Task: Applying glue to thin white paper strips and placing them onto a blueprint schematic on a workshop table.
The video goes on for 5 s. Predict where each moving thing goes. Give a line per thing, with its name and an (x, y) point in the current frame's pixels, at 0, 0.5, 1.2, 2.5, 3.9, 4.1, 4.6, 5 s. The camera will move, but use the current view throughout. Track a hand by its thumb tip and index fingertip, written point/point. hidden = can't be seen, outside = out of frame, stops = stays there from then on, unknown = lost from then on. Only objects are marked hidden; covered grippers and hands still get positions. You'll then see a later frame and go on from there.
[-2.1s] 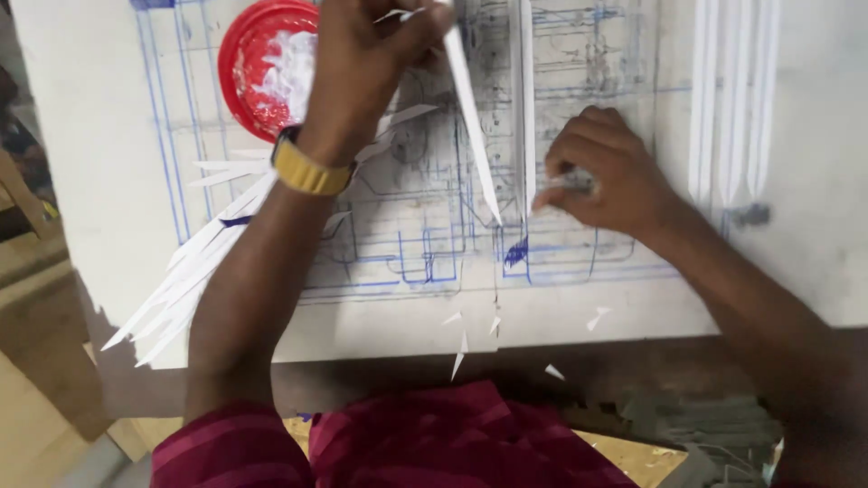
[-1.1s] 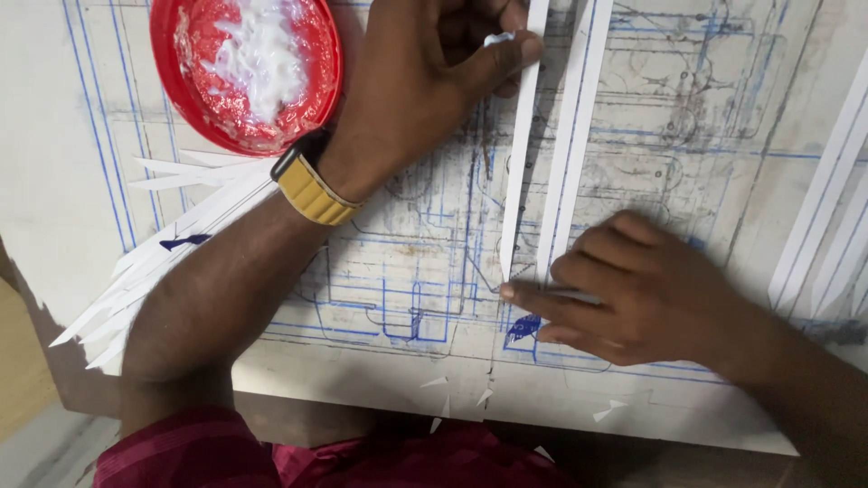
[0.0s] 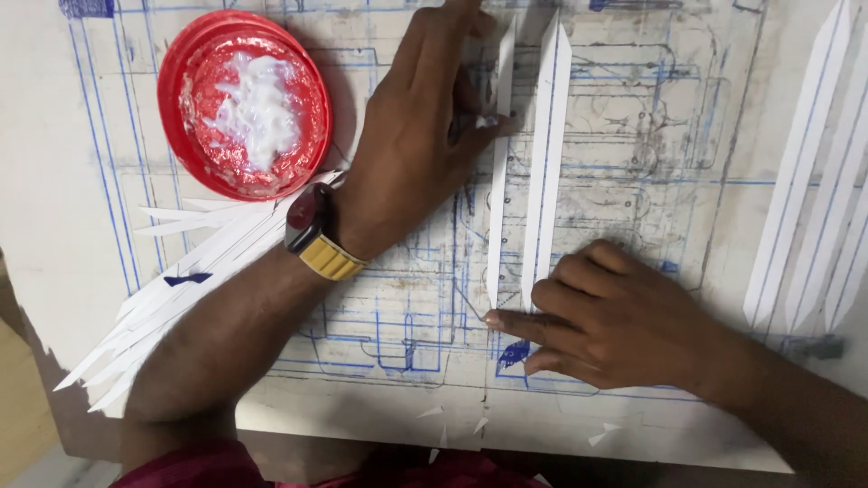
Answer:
white pointed paper strip: (500, 163) (498, 164) (498, 167) (498, 167) (528, 162) stops
white pointed paper strip: hidden hidden hidden hidden (235, 312) (254, 323) (227, 306) (280, 453)
left hand: (503, 125)/(482, 2) (494, 128)/outside (501, 129)/outside (457, 213)/(577, 134) outside outside (21, 477)/outside (158, 451)/(104, 429)
right hand: (528, 375)/(493, 312) (529, 369)/(489, 312) (526, 373)/(490, 313) (532, 369)/(509, 310) (337, 314)/(312, 302) (348, 314)/(338, 316) (312, 300)/(304, 303) (328, 421)/(326, 423)

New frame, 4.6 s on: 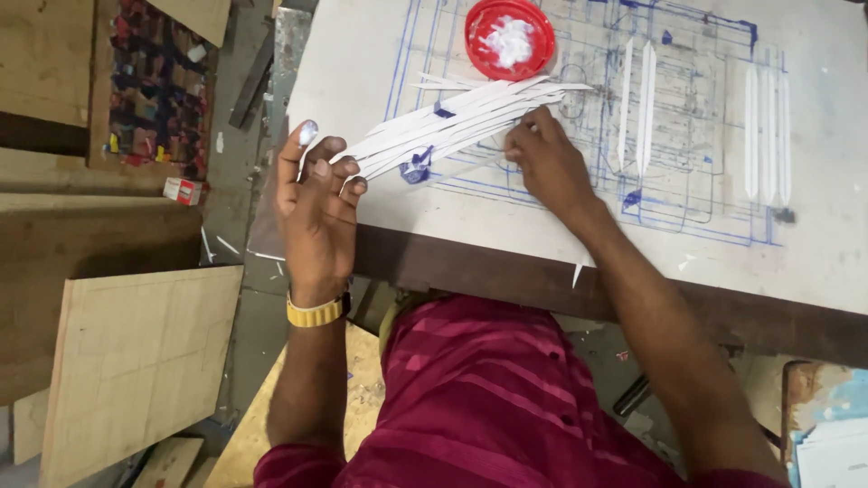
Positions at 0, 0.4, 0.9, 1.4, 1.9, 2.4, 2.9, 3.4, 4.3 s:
white pointed paper strip: (441, 155) (486, 235) (485, 302) (549, 246) (620, 197) (646, 217) (581, 267) (660, 182) (671, 106)
left hand: (320, 167)/(304, 127) (402, 202)/(394, 155) (548, 253)/(555, 228) (526, 295)/(515, 285) (537, 238)/(514, 228) (551, 238)/(526, 217) (600, 280)/(598, 260) (651, 238)/(638, 194) (687, 34)/(670, 45)
right hand: (510, 154)/(510, 148) (557, 176)/(554, 178) (545, 209)/(545, 197) (600, 176)/(605, 166) (627, 188)/(612, 168) (626, 208)/(629, 214) (608, 206)/(616, 209) (695, 176)/(709, 167) (691, 151)/(700, 141)

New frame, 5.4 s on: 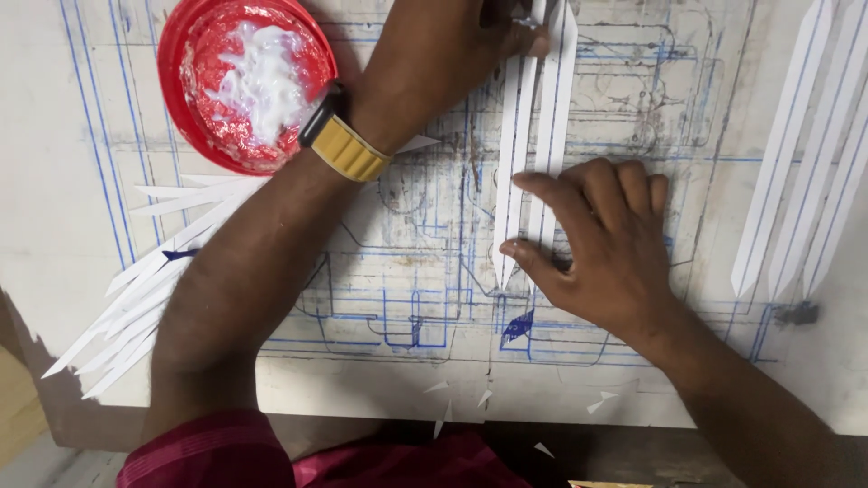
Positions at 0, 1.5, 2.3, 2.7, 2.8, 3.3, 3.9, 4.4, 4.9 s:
white pointed paper strip: (522, 142) (523, 134) (521, 136) (521, 142) (521, 143) (513, 165) stops
left hand: (545, 40)/(511, 18) outside unknown
right hand: (504, 251)/(527, 183) (502, 249)/(518, 182) (498, 261)/(525, 184) (498, 264)/(526, 186) (498, 265)/(526, 186) (535, 223)/(549, 183) (528, 233)/(537, 187) (548, 302)/(577, 258) outside/(485, 460)

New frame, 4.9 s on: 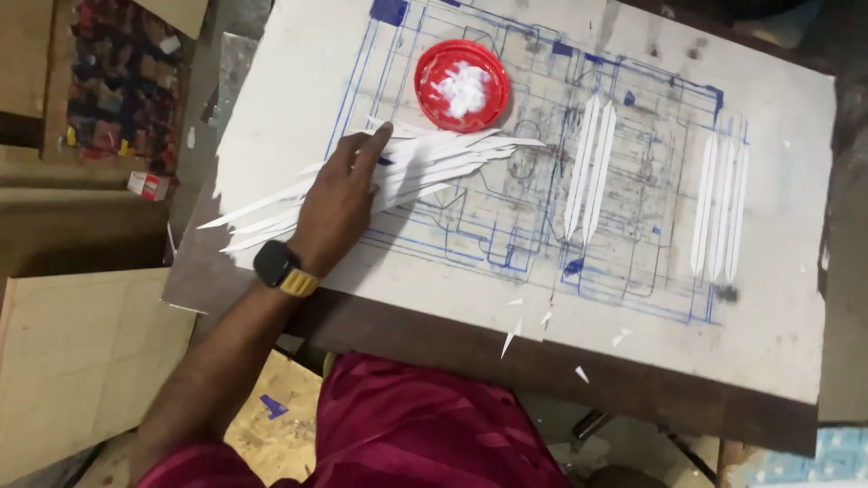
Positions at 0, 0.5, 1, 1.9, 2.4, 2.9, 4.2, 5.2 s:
white pointed paper strip: hidden (415, 243) (416, 350) (466, 351) (525, 329) (501, 360) (533, 328) (545, 144)
left hand: (363, 187)/(381, 122) (386, 260)/(372, 165) (416, 331)/(438, 282) (398, 411)/(395, 407) (426, 338)/(408, 327) (438, 373)/(424, 329) (454, 272)/(448, 232) (555, 95)/(546, 101)
right hand: (600, 298)/(608, 260) (535, 329)/(530, 287) (524, 301)/(507, 302) (573, 287)/(556, 289) (488, 339)/(491, 323) (514, 310)/(519, 316) (486, 305)/(504, 298) (566, 221)/(563, 205)

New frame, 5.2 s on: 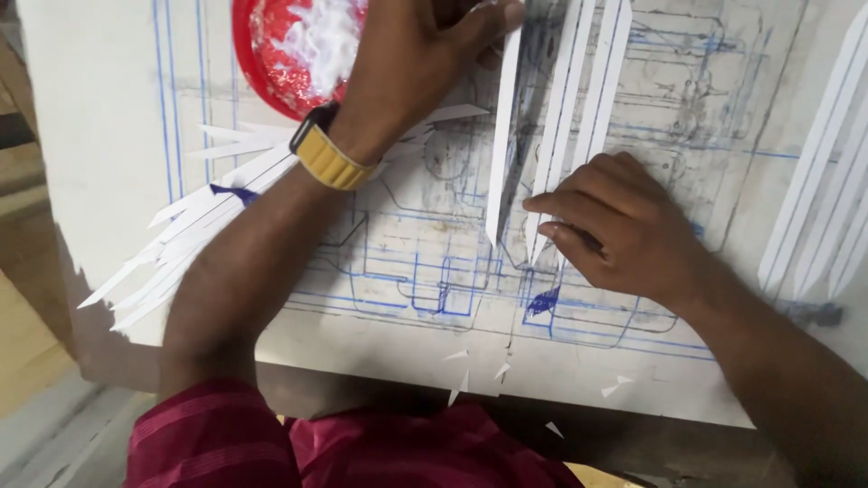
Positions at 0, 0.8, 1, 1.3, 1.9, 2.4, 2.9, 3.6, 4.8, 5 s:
left hand: (513, 12)/(502, 21) (527, 24)/(503, 38) (524, 24)/(494, 44) (517, 28)/(495, 32) (527, 61)/(501, 9) (518, 61)/outside (512, 60)/outside (505, 35)/outside (480, 165)/(601, 71) (483, 154)/(599, 66)
right hand: (543, 229)/(535, 210) (539, 255)/(519, 241) (531, 265)/(508, 240) (521, 275)/(492, 248) (525, 270)/(493, 240) (523, 268)/(492, 240) (521, 271)/(490, 240) (520, 270)/(490, 241) (515, 269)/(489, 248) (515, 265)/(493, 244)

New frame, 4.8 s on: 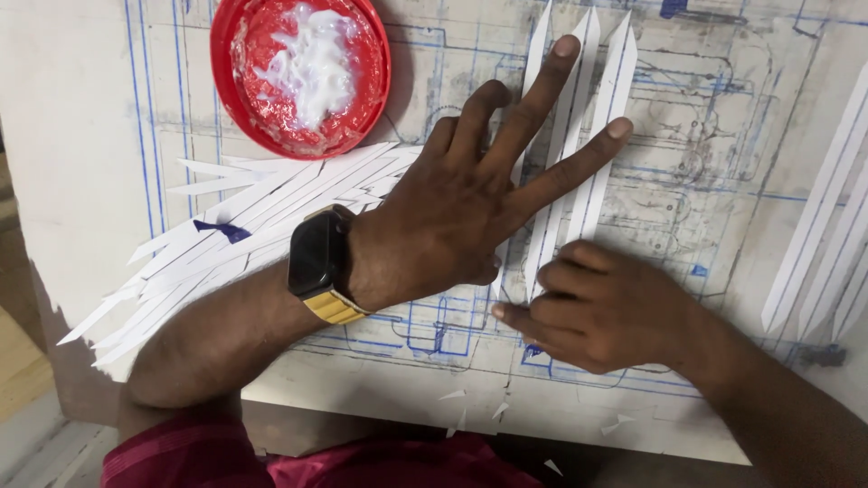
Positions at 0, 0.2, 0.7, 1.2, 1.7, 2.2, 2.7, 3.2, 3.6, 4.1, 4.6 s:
white pointed paper strip: (521, 156) (523, 155) (519, 149) (518, 156) (521, 164) (517, 176) stops
white pointed paper strip: hidden hidden hidden hidden hidden hidden hidden (339, 365) (398, 357) (384, 365) (418, 372)
left hand: (484, 210)/(621, 140) (487, 198)/(619, 137) (502, 213)/(618, 117) (507, 205)/(614, 124) (495, 227)/(609, 131) (415, 248)/(376, 90) (94, 411)/outside (180, 260)/(90, 192) (348, 120)/outside (371, 116)/outside (240, 150)/(243, 108)
right hand: (521, 319)/(495, 301) (520, 315)/(498, 297) (541, 295)/(523, 275) (528, 300)/(508, 279) (524, 319)/(501, 296) (534, 323)/(512, 299) (340, 293)/(291, 263) (441, 364)/(432, 368) (494, 372)/(494, 371) (485, 369)/(480, 370) (519, 355)/(514, 356)

